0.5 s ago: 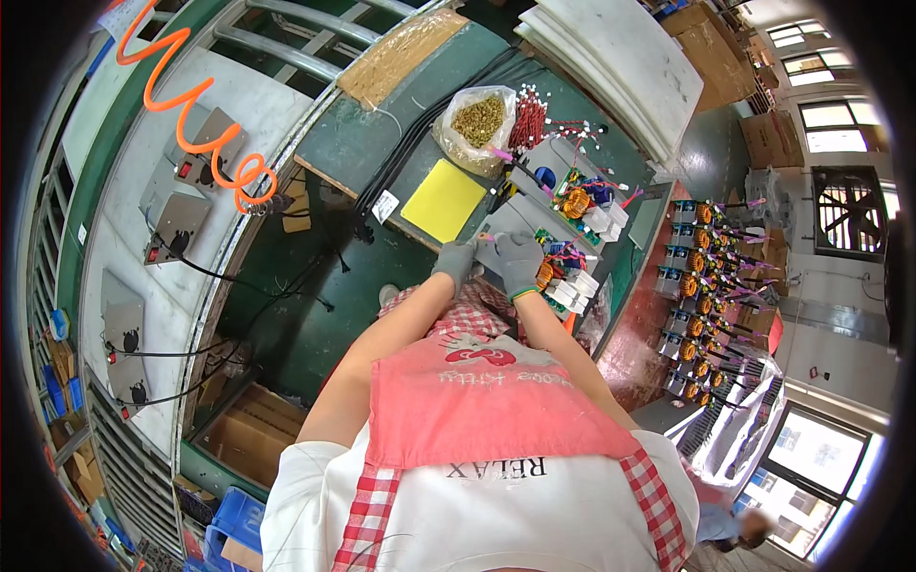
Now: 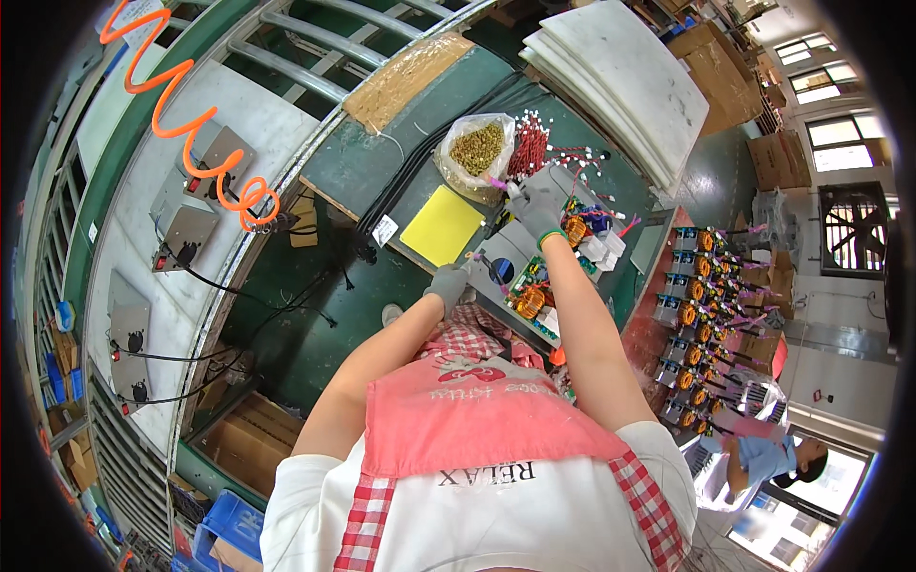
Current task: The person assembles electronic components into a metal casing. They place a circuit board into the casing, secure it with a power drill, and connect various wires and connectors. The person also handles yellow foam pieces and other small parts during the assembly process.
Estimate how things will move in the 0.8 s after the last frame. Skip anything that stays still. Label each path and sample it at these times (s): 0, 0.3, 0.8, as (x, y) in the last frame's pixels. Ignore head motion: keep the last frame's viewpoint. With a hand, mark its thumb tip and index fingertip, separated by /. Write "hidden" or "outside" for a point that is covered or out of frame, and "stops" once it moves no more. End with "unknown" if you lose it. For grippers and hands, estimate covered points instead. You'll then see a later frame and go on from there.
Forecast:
black wire with pink connector: (508, 189) (574, 205) hidden
left hand: (468, 265)/(472, 270) (463, 266)/(467, 272) (489, 306)/(494, 303)
right hand: (513, 195)/(523, 196) (537, 189)/(534, 194) (584, 176)/(587, 173)

